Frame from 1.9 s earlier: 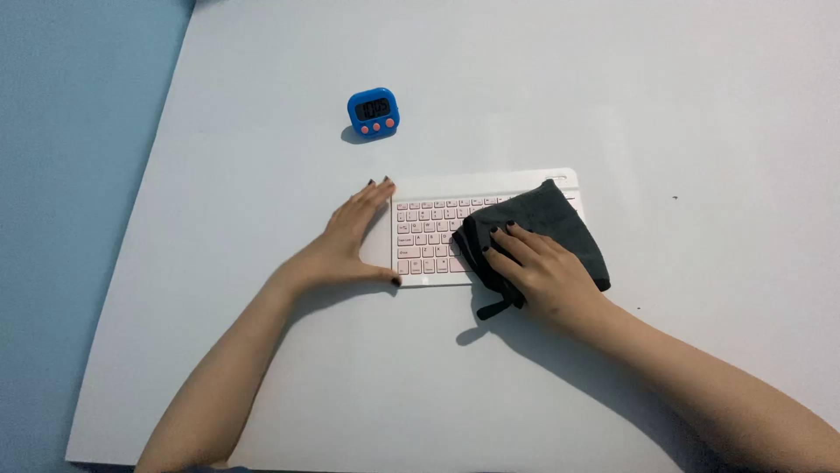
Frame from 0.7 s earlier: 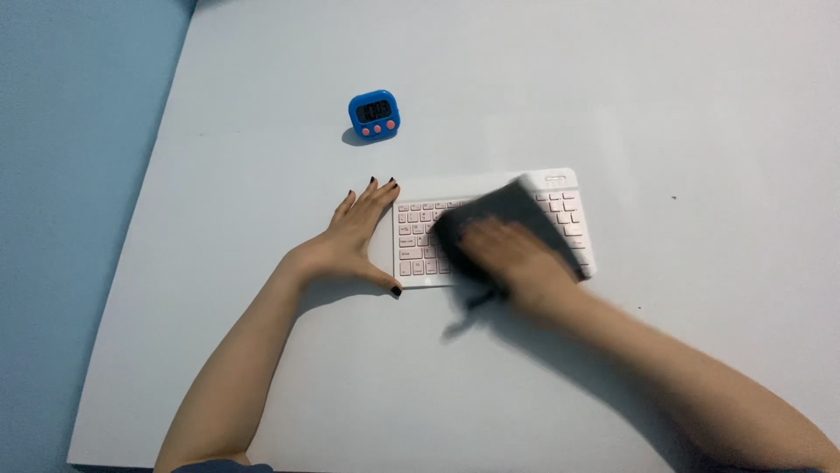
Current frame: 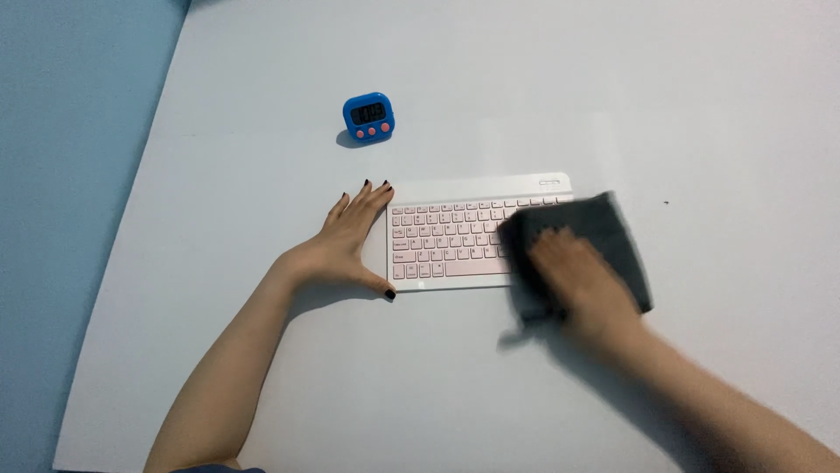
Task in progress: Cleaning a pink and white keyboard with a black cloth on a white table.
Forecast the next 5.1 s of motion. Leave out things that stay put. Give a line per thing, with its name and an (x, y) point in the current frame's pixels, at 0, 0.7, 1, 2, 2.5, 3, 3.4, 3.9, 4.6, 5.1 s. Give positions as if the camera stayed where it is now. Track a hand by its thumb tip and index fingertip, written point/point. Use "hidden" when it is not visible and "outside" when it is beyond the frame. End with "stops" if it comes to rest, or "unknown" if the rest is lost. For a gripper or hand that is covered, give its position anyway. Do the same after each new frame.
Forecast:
black cloth: (575, 256) (591, 255) (583, 233) (468, 259) (445, 220) (469, 190) (454, 192) (443, 205) (441, 207) (447, 199)
right hand: (550, 299)/(540, 246) (550, 315)/(544, 256) (536, 293)/(541, 229) (459, 296)/(435, 257) (437, 257)/(400, 229) (453, 219)/(428, 192) (424, 223)/(418, 189) (413, 234)/(403, 206) (412, 247)/(394, 212) (416, 233)/(407, 199)

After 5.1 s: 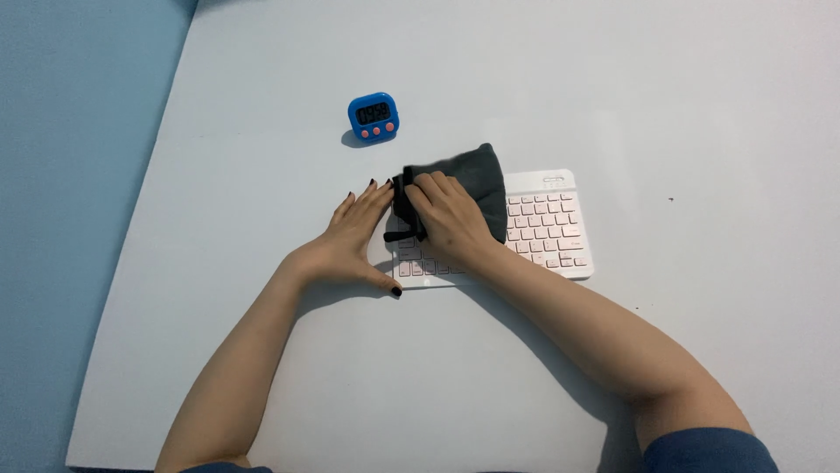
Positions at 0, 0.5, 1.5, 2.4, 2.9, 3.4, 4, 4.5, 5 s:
black cloth: (453, 197) (450, 198) (487, 201) (428, 228) (579, 235) (435, 259) (603, 287) (470, 261) (443, 207)
right hand: (422, 230)/(413, 197) (425, 235)/(408, 190) (462, 260)/(436, 192) (407, 281)/(387, 213) (552, 278)/(540, 210) (418, 322)/(389, 252) (570, 346)/(550, 267) (453, 325)/(427, 260) (396, 264)/(399, 195)

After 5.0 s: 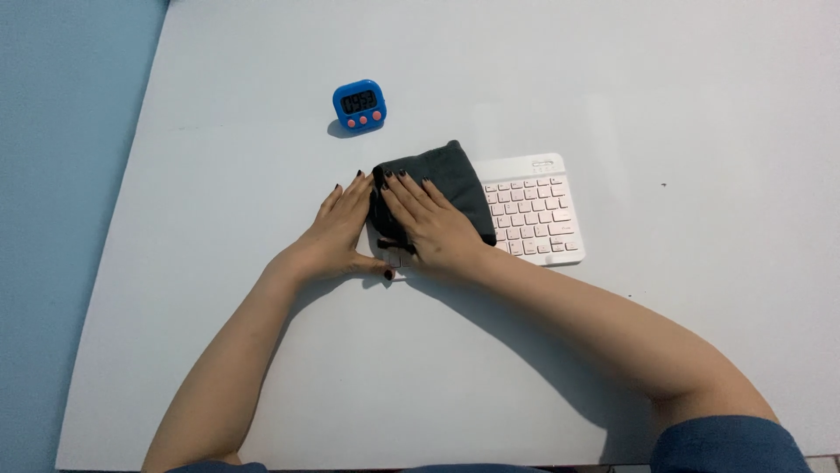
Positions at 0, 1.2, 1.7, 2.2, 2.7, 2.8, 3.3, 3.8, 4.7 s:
black cloth: (432, 197) (601, 163) (586, 183) (584, 194) (589, 189) (586, 181) (596, 186) (580, 187) (566, 184)
left hand: (394, 285)/(372, 178) (505, 376)/(496, 284) (510, 368)/(501, 284) (510, 364)/(501, 283) (509, 362)/(503, 283) (508, 362)/(502, 284) (506, 364)/(502, 286) (509, 365)/(503, 285) (511, 381)/(503, 286)
right hand: (386, 256)/(386, 186) (557, 191)/(563, 136) (579, 218)/(559, 174) (572, 229)/(566, 187) (575, 227)/(573, 193) (585, 226)/(572, 182) (587, 220)/(569, 210) (581, 205)/(562, 190) (572, 201)/(550, 180)

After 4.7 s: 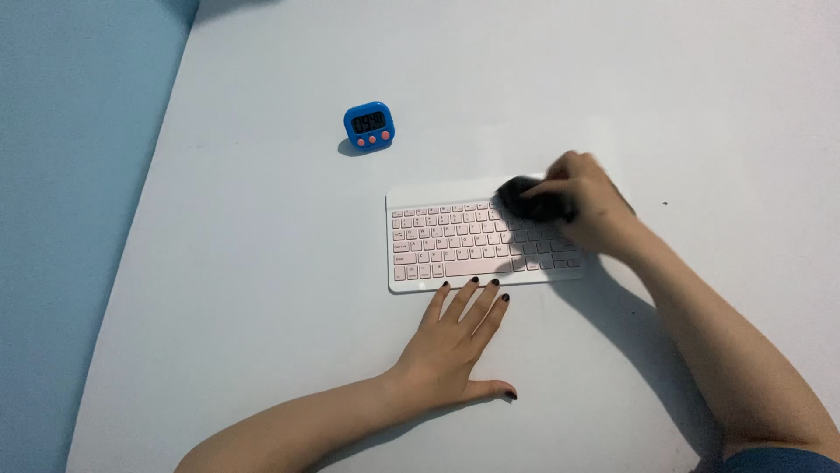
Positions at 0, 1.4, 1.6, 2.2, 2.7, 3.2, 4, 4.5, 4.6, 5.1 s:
black cloth: (555, 200) (541, 205) (560, 229) (573, 188) (548, 192) (526, 194) (545, 181) (521, 190) (481, 203) (455, 213)
right hand: (562, 216)/(539, 196) (533, 221)/(512, 204) (573, 265)/(547, 244) (566, 209)/(555, 194) (552, 222)/(532, 198) (519, 208)/(502, 198) (541, 217)/(518, 201) (515, 232)/(495, 207) (484, 254)/(457, 219) (486, 259)/(440, 241)

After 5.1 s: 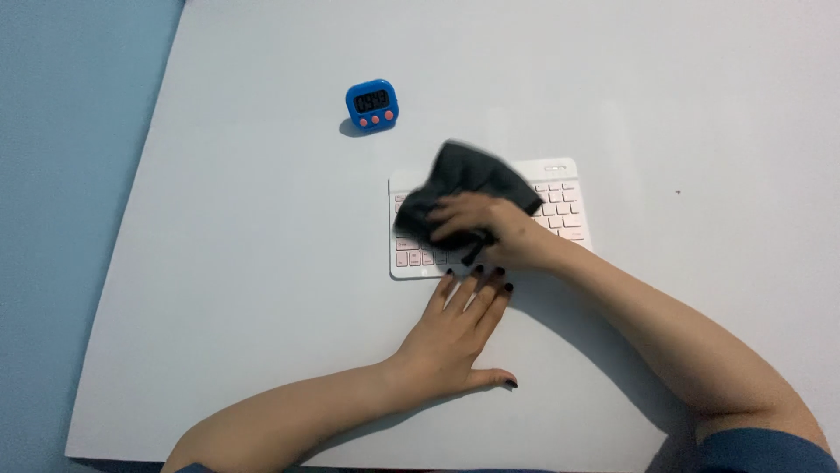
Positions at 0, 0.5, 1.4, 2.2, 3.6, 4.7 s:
black cloth: (463, 197) (437, 217) (465, 186) (447, 207) (578, 276) (596, 277)
right hand: (493, 246)/(446, 226) (463, 254)/(414, 243) (493, 228)/(438, 211) (465, 261)/(421, 228) (573, 315)/(532, 277) (583, 292)/(568, 252)

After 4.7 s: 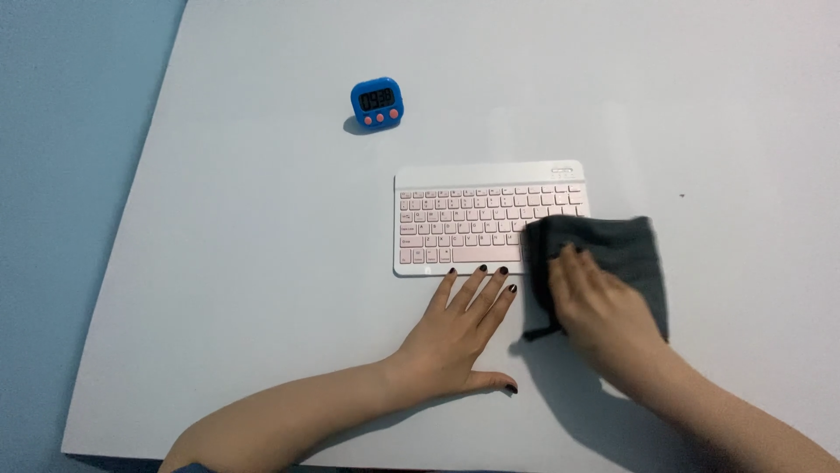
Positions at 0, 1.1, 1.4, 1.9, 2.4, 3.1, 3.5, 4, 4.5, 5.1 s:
black cloth: (593, 276) (587, 269) (597, 271) (575, 261) (604, 250) (600, 235) (606, 229) (598, 222) (580, 238) (618, 235)
right hand: (581, 291)/(565, 252) (591, 298)/(564, 254) (585, 285)/(569, 252) (564, 300)/(528, 262) (593, 278)/(567, 239) (591, 282)/(549, 255) (595, 274)/(548, 237) (597, 266)/(557, 226) (590, 277)/(539, 242) (614, 290)/(567, 261)

